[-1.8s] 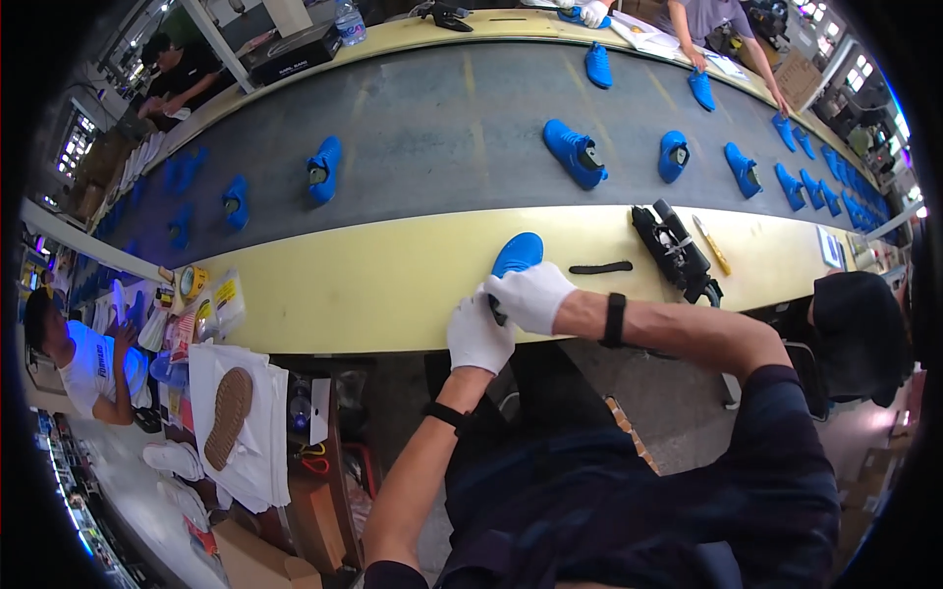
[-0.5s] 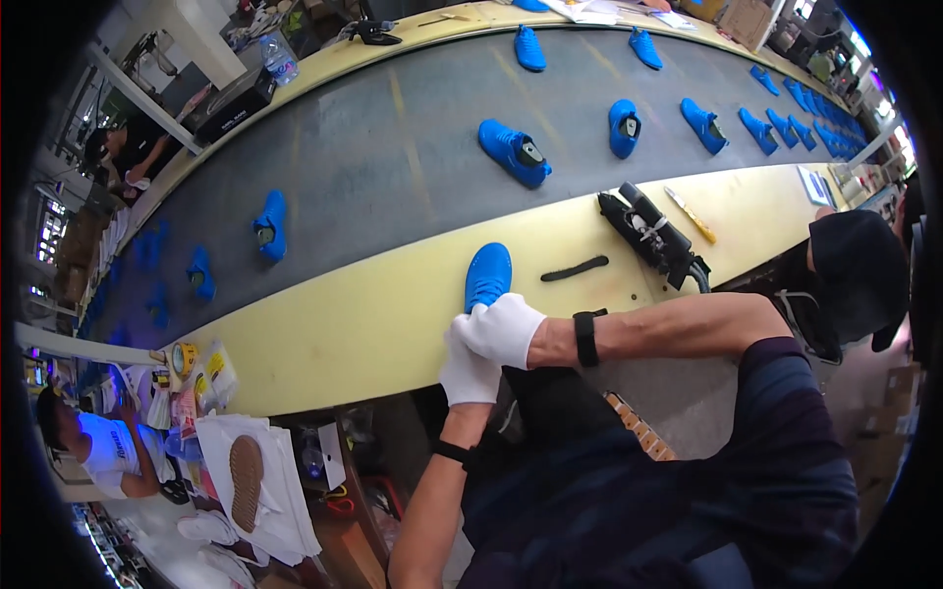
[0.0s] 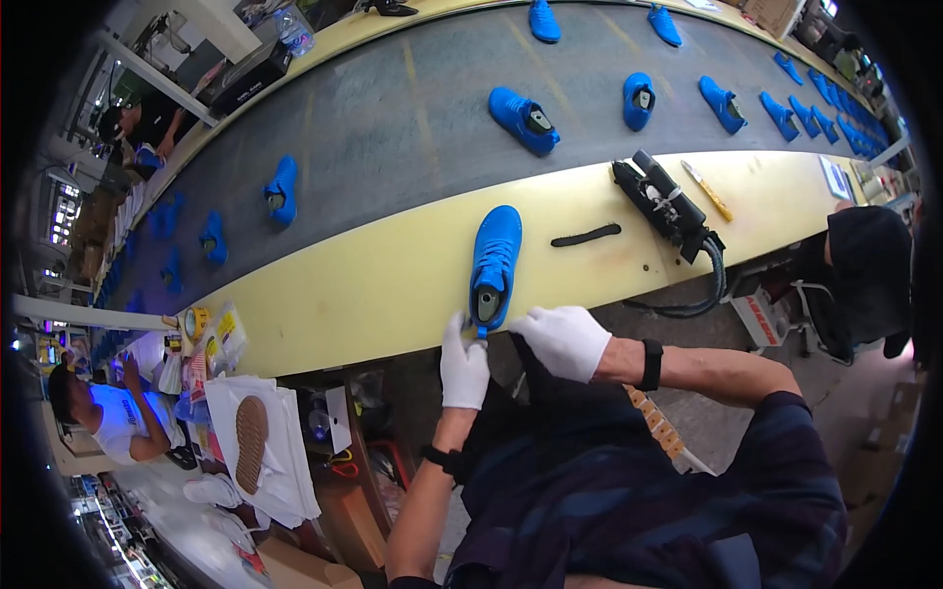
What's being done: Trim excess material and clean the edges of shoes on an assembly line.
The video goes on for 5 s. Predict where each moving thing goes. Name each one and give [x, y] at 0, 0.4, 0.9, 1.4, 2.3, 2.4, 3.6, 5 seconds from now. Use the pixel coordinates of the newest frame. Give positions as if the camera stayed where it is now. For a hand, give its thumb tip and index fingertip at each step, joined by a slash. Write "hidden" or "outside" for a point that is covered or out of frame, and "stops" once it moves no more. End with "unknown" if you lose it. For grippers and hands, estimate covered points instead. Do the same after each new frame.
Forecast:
blue sneaker: [494, 268] [500, 277] [500, 325] [540, 281] [470, 228] [459, 215] [373, 155] [373, 155]
blue sneaker: [523, 121] [523, 121] [523, 121] [523, 121] [523, 121] [523, 121] [505, 120] [538, 237]
black handheld iron with hose: [660, 203] [660, 203] [660, 203] [657, 221] [665, 217] [665, 215] hidden [721, 222]
left hand: [482, 335]/[464, 312] [464, 311]/[528, 330] [459, 327]/[520, 343] [495, 265]/[555, 288] [435, 246]/[489, 262] [425, 231]/[478, 244] [500, 293]/[477, 262] [538, 302]/[505, 285]
right hand: [539, 340]/[521, 328] [506, 269]/[499, 255] [610, 190]/[606, 173] [637, 231]/[653, 221] [641, 192]/[658, 190] [642, 193]/[659, 191] [505, 140]/[528, 127] [520, 295]/[511, 285]

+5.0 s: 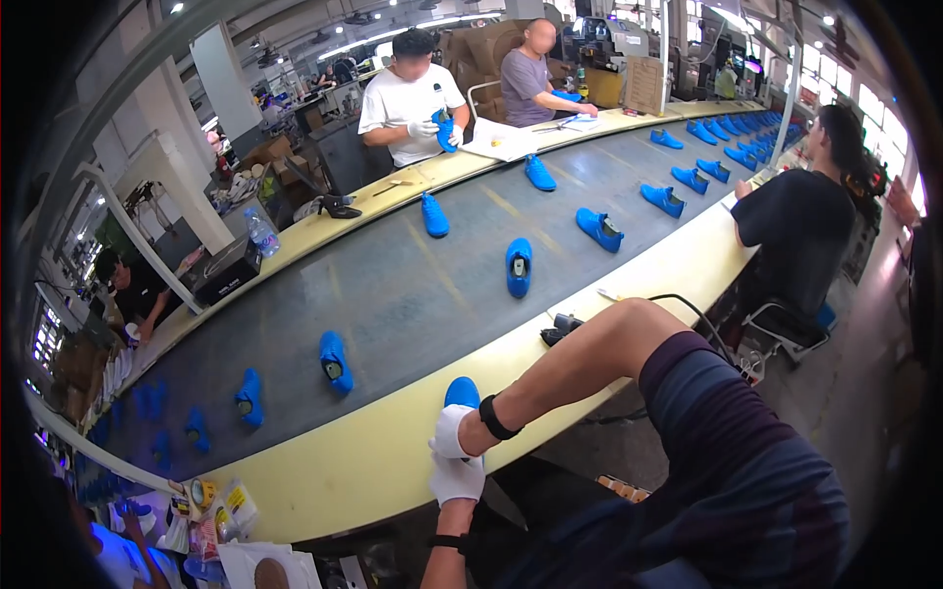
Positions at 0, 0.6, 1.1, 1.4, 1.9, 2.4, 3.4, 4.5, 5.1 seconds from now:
blue sneaker: [461, 403] [468, 410] [476, 414] [480, 430] [484, 442] [506, 441] [513, 424] [499, 433] [492, 430]
black handheld iron with hose: [564, 330] [564, 330] [564, 330] [564, 330] [564, 330] [578, 354] [553, 414] [558, 360] [581, 343]
left hand: [477, 451]/[451, 444] [481, 450]/[463, 443] [488, 458]/[468, 449] [502, 465]/[479, 462] [459, 466]/[506, 461] [480, 442]/[527, 447] [491, 424]/[533, 428] [477, 446]/[519, 446] [471, 478]/[486, 484]
right hand: [460, 449]/[452, 443] [465, 448]/[469, 442] [480, 458]/[478, 453] [504, 466]/[484, 462] [572, 375]/[559, 373] [573, 345]/[582, 334] [560, 444]/[573, 414] [557, 380]/[571, 361] [559, 328]/[569, 319]

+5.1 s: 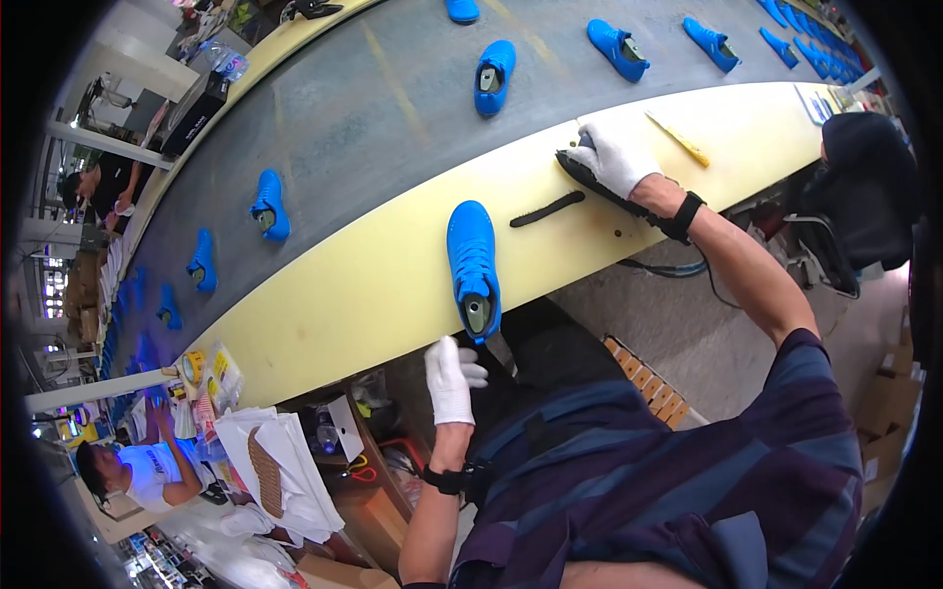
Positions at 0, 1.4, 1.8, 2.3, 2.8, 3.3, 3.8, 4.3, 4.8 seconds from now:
blue sneaker: [473, 269] [468, 246] [458, 249] [449, 250] [453, 254] [459, 258] [425, 275] [289, 164] [289, 164]
black handheld iron with hose: [601, 180] [644, 185] stops
yellow-handled knife: [678, 138] [536, 225] [507, 262] [553, 196] [592, 139] [623, 95] [660, 116] [689, 134] [689, 134]
left hand: [443, 333]/[462, 336] [470, 279]/[445, 249] [473, 279]/[450, 249] [484, 282]/[455, 246] [487, 285]/[464, 252] [492, 284]/[452, 248] [435, 272]/[427, 261] [351, 202]/[313, 210] [375, 235]/[346, 221]
right hand: [572, 150]/[588, 142] [561, 233]/[535, 208] [528, 267]/[513, 258] [518, 260]/[514, 252] [494, 266]/[489, 249] [621, 104]/[626, 97] [648, 113]/[646, 97] [558, 251]/[554, 226] [561, 247]/[552, 223]

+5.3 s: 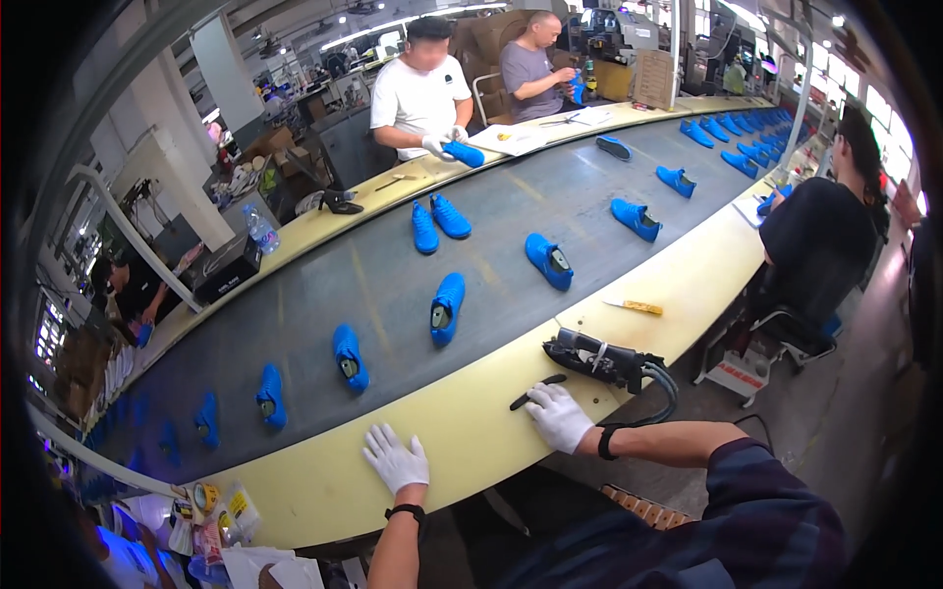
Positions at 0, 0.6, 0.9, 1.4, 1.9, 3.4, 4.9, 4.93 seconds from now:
blue sneaker: [446, 308] [446, 308] [446, 308] [446, 308] [446, 308] [410, 317] [486, 435] [493, 431]
left hand: [414, 438]/[382, 425] [425, 454]/[395, 440] [425, 454]/[395, 441] [426, 454]/[397, 441] [426, 457]/[399, 442] [432, 458]/[404, 443] [497, 474]/[471, 454] [498, 472]/[476, 456]

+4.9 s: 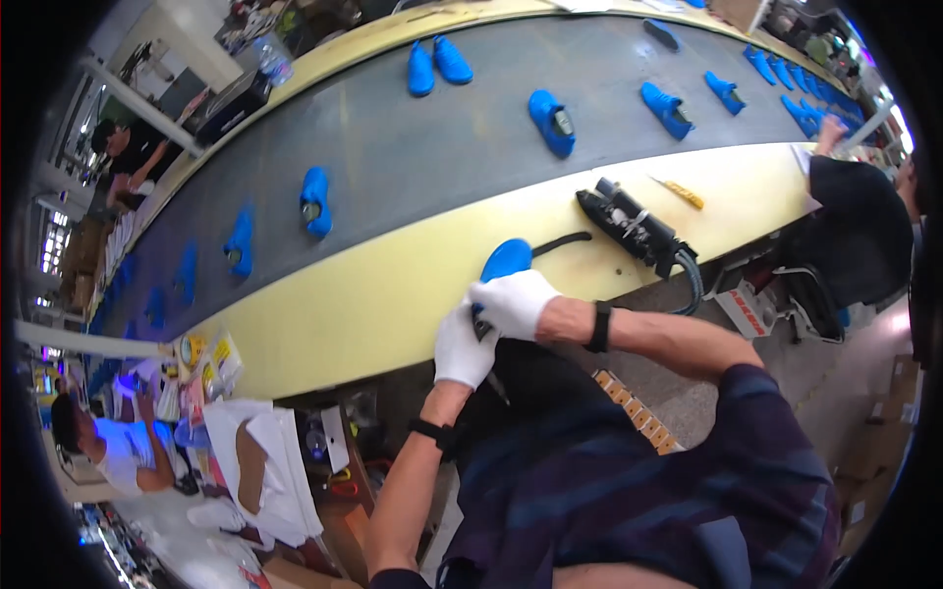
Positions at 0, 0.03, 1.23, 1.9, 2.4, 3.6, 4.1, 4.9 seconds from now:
blue sneaker: [501, 272] [507, 270] [510, 254] [508, 261] [508, 267] [508, 316] [548, 261] [507, 287]
black handheld iron with hose: [629, 224] [629, 224] [629, 224] [629, 224] [629, 224] [629, 224] [650, 227] [640, 224]
left hand: [497, 326]/[473, 298] [498, 325]/[478, 302] [501, 319]/[477, 311] [508, 313]/[490, 308] [512, 317]/[481, 297] [463, 326]/[517, 330] [503, 250]/[547, 260] [464, 296]/[516, 305]
right hand: [491, 304]/[488, 290] [493, 307]/[490, 294] [485, 303]/[483, 295] [488, 317]/[491, 311] [542, 355]/[527, 338] [599, 202]/[596, 187] [634, 240]/[652, 227] [618, 199]/[637, 194]

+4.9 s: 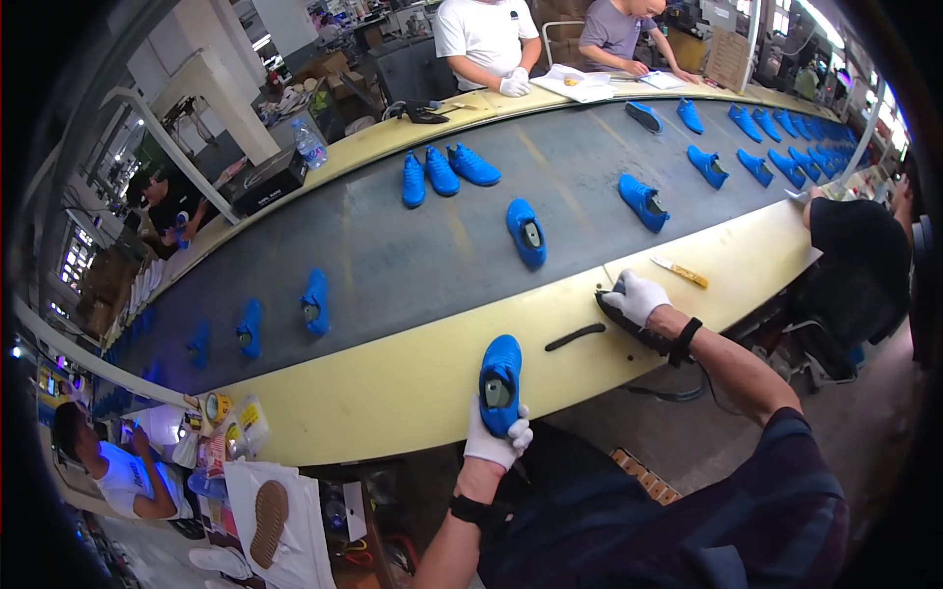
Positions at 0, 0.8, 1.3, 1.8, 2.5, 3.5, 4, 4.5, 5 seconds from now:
blue sneaker: [500, 384] [418, 264] stops
black handheld iron with hose: [631, 315] [630, 323] [651, 320] stops
left hand: [468, 391]/[513, 399] [452, 379]/[436, 360] [450, 385]/[432, 363] [444, 385]/[430, 364] [448, 386]/[432, 364] [456, 384]/[439, 363] [461, 385]/[444, 364] [465, 383]/[448, 362] [475, 386]/[456, 364]
right hand: [604, 297]/[623, 289] [605, 294]/[623, 292] [610, 275]/[622, 289] [607, 275]/[621, 286] [613, 274]/[625, 285] [633, 265]/[661, 246] [641, 267]/[662, 252] [646, 265]/[659, 248] [658, 264]/[658, 269]

